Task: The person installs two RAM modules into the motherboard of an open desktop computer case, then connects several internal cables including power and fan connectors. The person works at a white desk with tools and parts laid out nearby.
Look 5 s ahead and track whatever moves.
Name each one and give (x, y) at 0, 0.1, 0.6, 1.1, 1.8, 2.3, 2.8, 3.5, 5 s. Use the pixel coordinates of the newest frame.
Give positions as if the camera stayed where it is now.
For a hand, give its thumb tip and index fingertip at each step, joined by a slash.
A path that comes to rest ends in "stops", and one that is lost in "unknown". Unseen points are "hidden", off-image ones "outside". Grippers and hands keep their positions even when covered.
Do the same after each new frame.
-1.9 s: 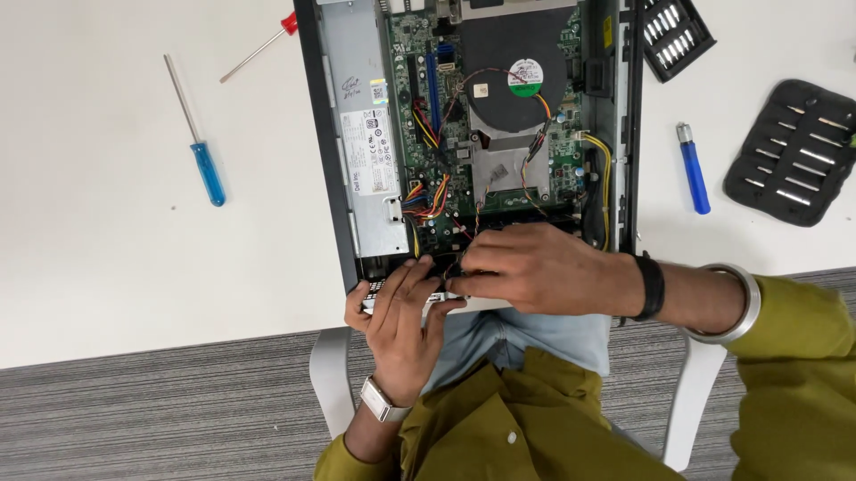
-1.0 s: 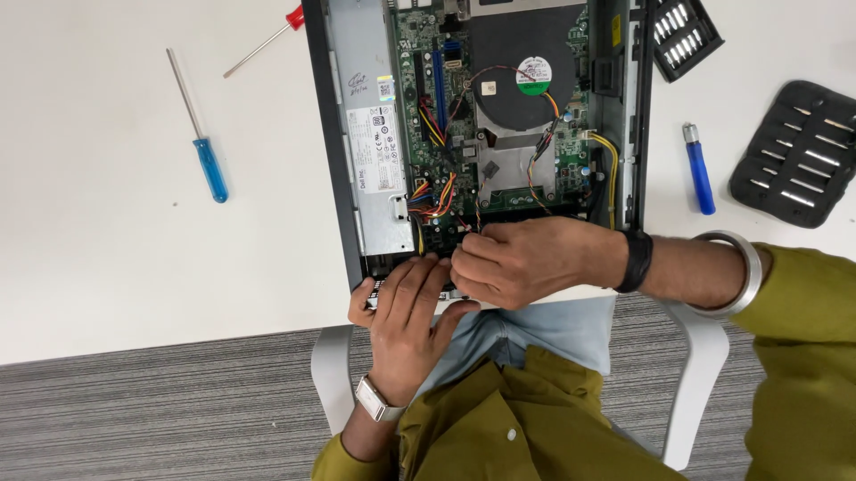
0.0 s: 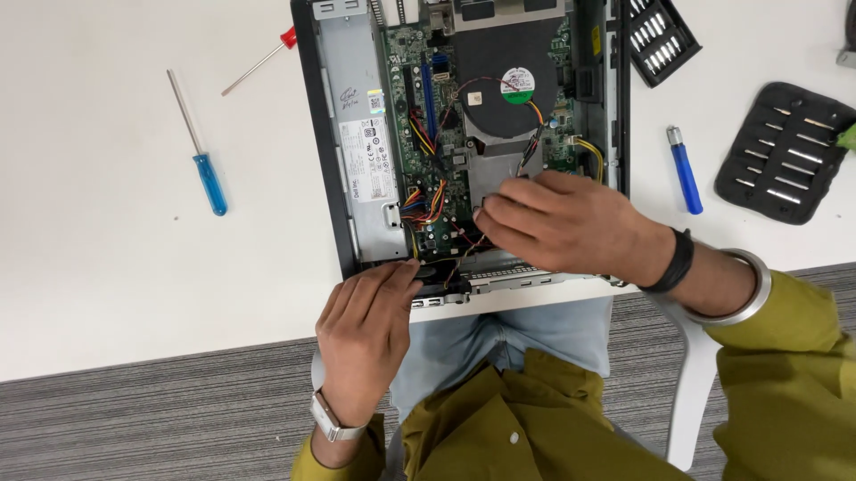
thin twisted orange-black cable: (473, 244) (484, 241) (457, 246) (450, 240) (466, 240) (463, 249) (460, 235) (442, 240) (445, 244)
multicolored power cable with black connectors: (425, 203) (425, 203) (425, 203) (425, 203) (426, 201) (450, 208) (430, 204) (419, 202) (428, 201)
left hand: (414, 285)/(412, 264) (422, 280)/(416, 255) (440, 240)/(443, 204) (424, 232)/(425, 218) (444, 233)/(439, 238) (469, 234)/(469, 199) (411, 215)/(410, 208) (412, 196)/(397, 192) (414, 191)/(401, 187)
right hand: (508, 217)/(485, 211) (512, 210)/(496, 205) (483, 233)/(454, 218) (487, 200)/(478, 186) (472, 226)/(450, 205) (492, 198)/(485, 181) (475, 200)/(467, 199) (445, 195)/(443, 189) (447, 193)/(440, 187)

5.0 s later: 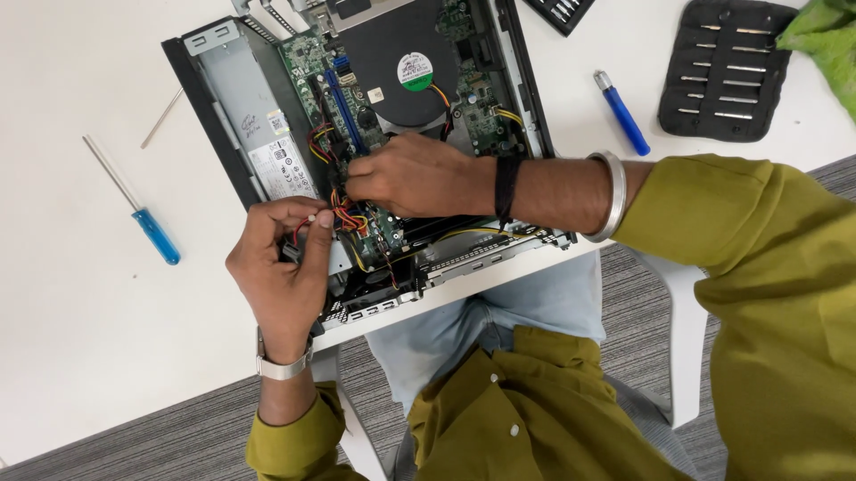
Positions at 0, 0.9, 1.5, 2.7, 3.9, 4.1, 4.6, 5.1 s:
left hand: (326, 212)/(311, 211) (328, 213)/(313, 215) (323, 220)/(309, 221) (323, 221)/(312, 224) (311, 249)/(301, 262) stops

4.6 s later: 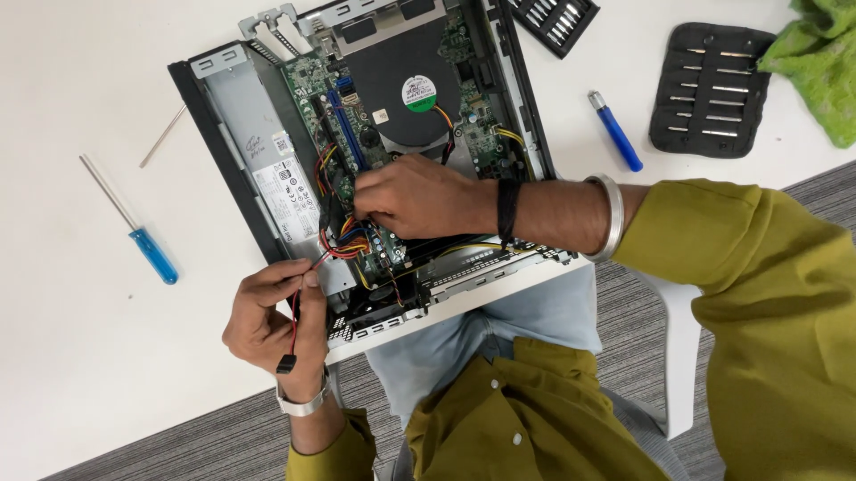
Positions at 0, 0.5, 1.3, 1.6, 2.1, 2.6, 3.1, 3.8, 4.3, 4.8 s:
thin twisted orange-black cable: (388, 265) (390, 265) (389, 268) (390, 265) (390, 266) (379, 289) stops
left hand: (309, 272)/(299, 284) (312, 270)/(300, 283) (309, 269)/(296, 282) (309, 267)/(297, 280) (311, 266)/(298, 280) (351, 278)/(339, 276) (403, 260)/(407, 248) (393, 268)/(389, 244) (377, 250)/(373, 243) (348, 288)/(347, 279)
right hand: (379, 218)/(370, 215) (375, 215)/(369, 216) (392, 226)/(382, 222) (395, 219)/(387, 218) (402, 234)/(389, 225) (478, 229)/(456, 215) (515, 208)/(506, 195) (424, 255)/(418, 238) (420, 266)/(417, 244) (418, 272)/(416, 251)

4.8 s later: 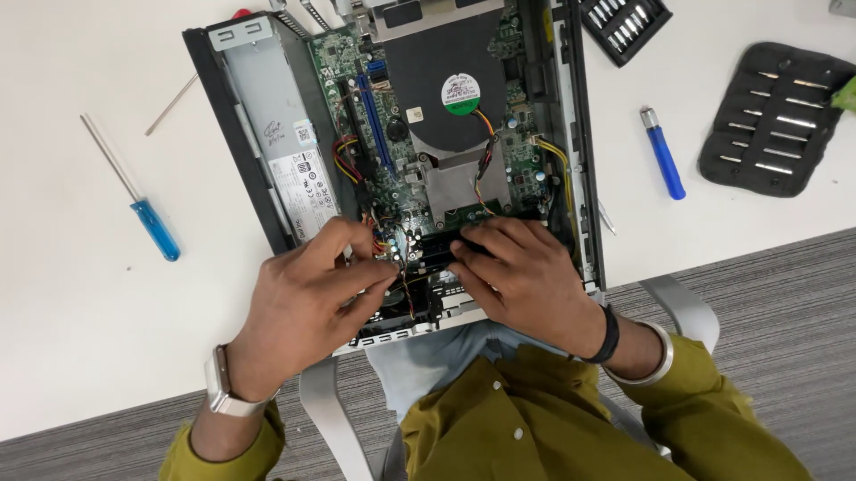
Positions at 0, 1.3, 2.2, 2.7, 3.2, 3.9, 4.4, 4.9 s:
left hand: (387, 283)/(387, 273) (354, 200)/(347, 186) (394, 157)/(388, 159) (397, 163)/(389, 168) (397, 164)/(391, 164) (400, 161)/(392, 153) (405, 168)/(394, 157) (410, 167)/(394, 153)

